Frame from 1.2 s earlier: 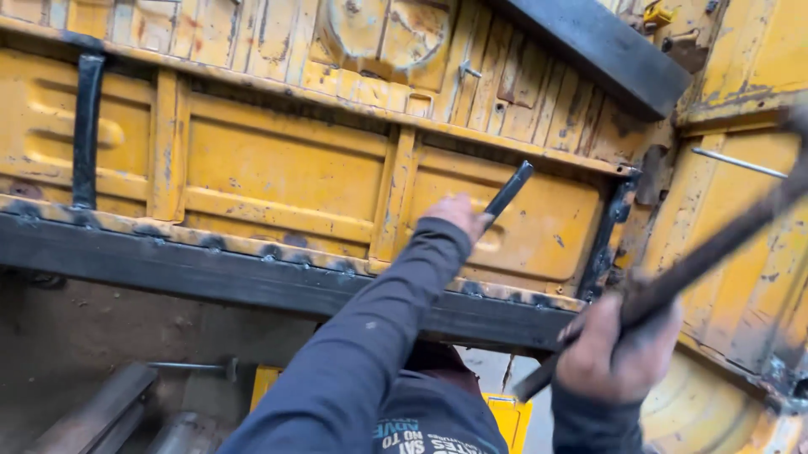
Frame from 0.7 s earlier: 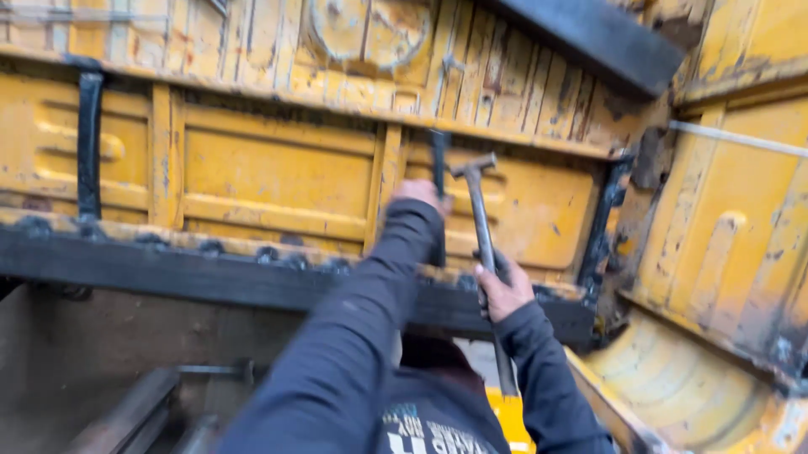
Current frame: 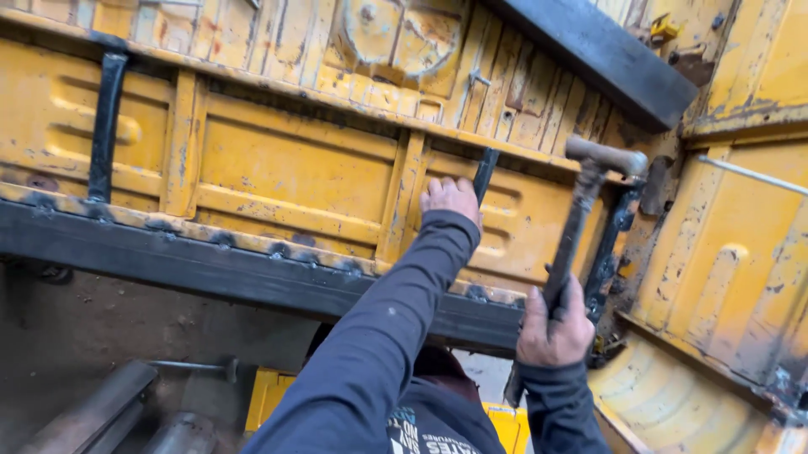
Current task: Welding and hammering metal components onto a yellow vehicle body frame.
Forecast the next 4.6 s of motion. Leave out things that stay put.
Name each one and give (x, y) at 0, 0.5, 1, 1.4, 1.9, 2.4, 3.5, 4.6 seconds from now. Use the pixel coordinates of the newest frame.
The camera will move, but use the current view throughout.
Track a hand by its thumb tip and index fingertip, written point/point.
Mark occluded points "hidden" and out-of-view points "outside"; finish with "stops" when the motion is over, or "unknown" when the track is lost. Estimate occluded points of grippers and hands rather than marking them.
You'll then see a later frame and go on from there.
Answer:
hammer with metal handle: (563, 261) (502, 234) (501, 232) (536, 236) (525, 245) (530, 225) (523, 222) (522, 292)
short black metal strip: (477, 195) (471, 192) (473, 196) (473, 193) (470, 191) (471, 190) (473, 190) (486, 211)
left hand: (482, 217)/(462, 198) (495, 195)/(445, 166) (489, 193)/(443, 168) (490, 188)/(444, 164) (489, 190)/(445, 165) (489, 190)/(448, 169) (489, 190)/(450, 173) (502, 199)/(467, 178)
right hand: (538, 288)/(557, 266) (510, 268)/(526, 255) (493, 257)/(506, 246) (521, 262)/(536, 251) (509, 256)/(521, 262) (518, 240)/(526, 243) (509, 245)/(521, 249) (477, 430)/(488, 421)

